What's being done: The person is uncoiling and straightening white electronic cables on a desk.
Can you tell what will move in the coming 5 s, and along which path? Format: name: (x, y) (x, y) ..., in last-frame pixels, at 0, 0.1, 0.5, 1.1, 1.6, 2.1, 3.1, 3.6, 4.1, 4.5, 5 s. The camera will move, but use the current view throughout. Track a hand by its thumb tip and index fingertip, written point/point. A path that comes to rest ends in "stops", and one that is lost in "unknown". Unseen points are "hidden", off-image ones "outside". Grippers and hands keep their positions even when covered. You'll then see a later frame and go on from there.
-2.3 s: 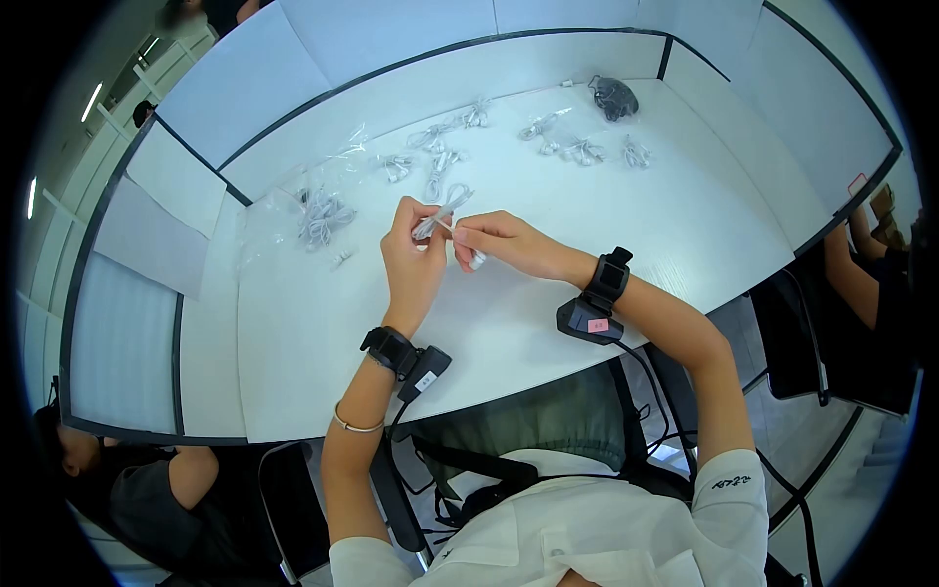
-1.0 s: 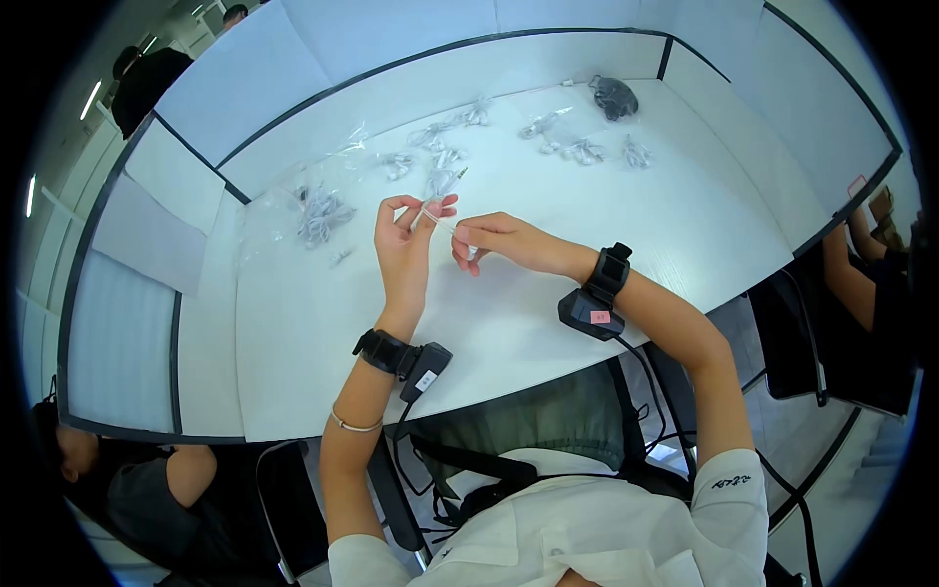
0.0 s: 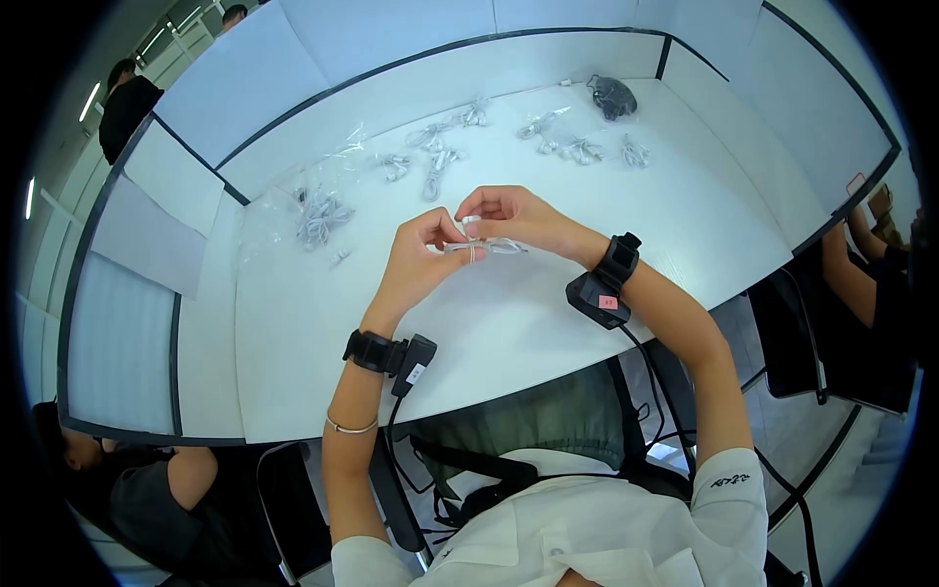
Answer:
white bundled earphone cable: (477, 244) (476, 243) (464, 231) (469, 236) (462, 231) (455, 220) (440, 202) (434, 206) (446, 208) (468, 216) (461, 222)
left hand: (476, 255)/(454, 245) (475, 253)/(455, 243) (467, 237)/(459, 227) (469, 239)/(466, 234) (466, 236)/(466, 225) (457, 220)/(459, 215) (437, 208)/(445, 208) (424, 205)/(434, 205) (439, 209)/(447, 205) (458, 219)/(467, 217) (462, 227)/(461, 218)
right hand: (470, 225)/(462, 223) (470, 228)/(463, 224) (473, 230)/(469, 221) (475, 213)/(458, 216) (475, 224)/(462, 215) (477, 204)/(465, 197) (480, 206)/(477, 189) (471, 224)/(473, 223) (473, 225)/(471, 219) (483, 220)/(463, 204) (483, 209)/(466, 193)

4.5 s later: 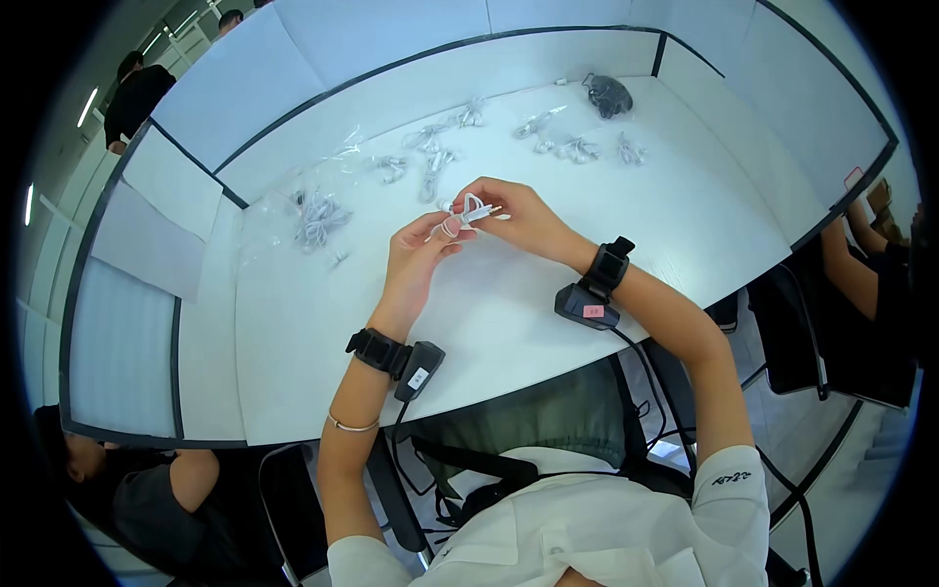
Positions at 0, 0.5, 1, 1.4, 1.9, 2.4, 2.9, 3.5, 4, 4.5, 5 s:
left hand: (454, 220)/(463, 218) (459, 228)/(457, 218) (456, 225)/(455, 213) (449, 226)/(448, 223) (452, 222)/(452, 221) (450, 223)/(447, 223) (445, 229)/(446, 226) (447, 229)/(447, 225) (444, 228)/(453, 222) (432, 232)/(447, 220) (446, 227)/(455, 216)
right hand: (479, 220)/(459, 205) (478, 209)/(461, 194) (466, 222)/(451, 213) (465, 228)/(451, 213) (469, 226)/(453, 213) (469, 228)/(450, 213) (464, 225)/(446, 213) (464, 230)/(458, 223) (467, 232)/(461, 224) (464, 242)/(454, 223) (469, 232)/(457, 218)

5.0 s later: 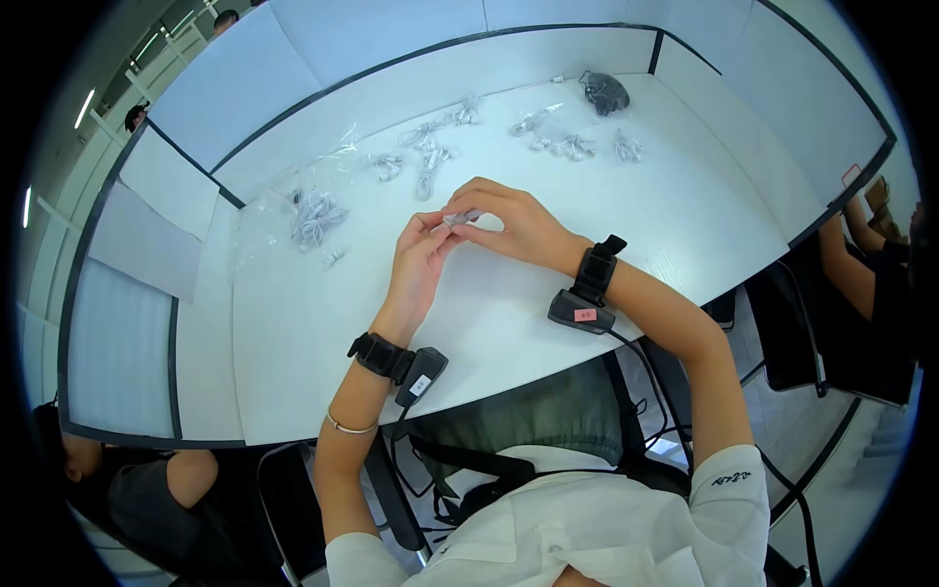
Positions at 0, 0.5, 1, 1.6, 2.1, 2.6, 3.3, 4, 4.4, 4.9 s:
right hand: (465, 229)/(453, 216) (466, 224)/(452, 213) (461, 230)/(456, 214) (464, 225)/(453, 211) (460, 223)/(453, 212) (463, 219)/(456, 210) (459, 213)/(462, 197) (456, 218)/(459, 202) (459, 216)/(466, 199) (464, 207)/(466, 197)

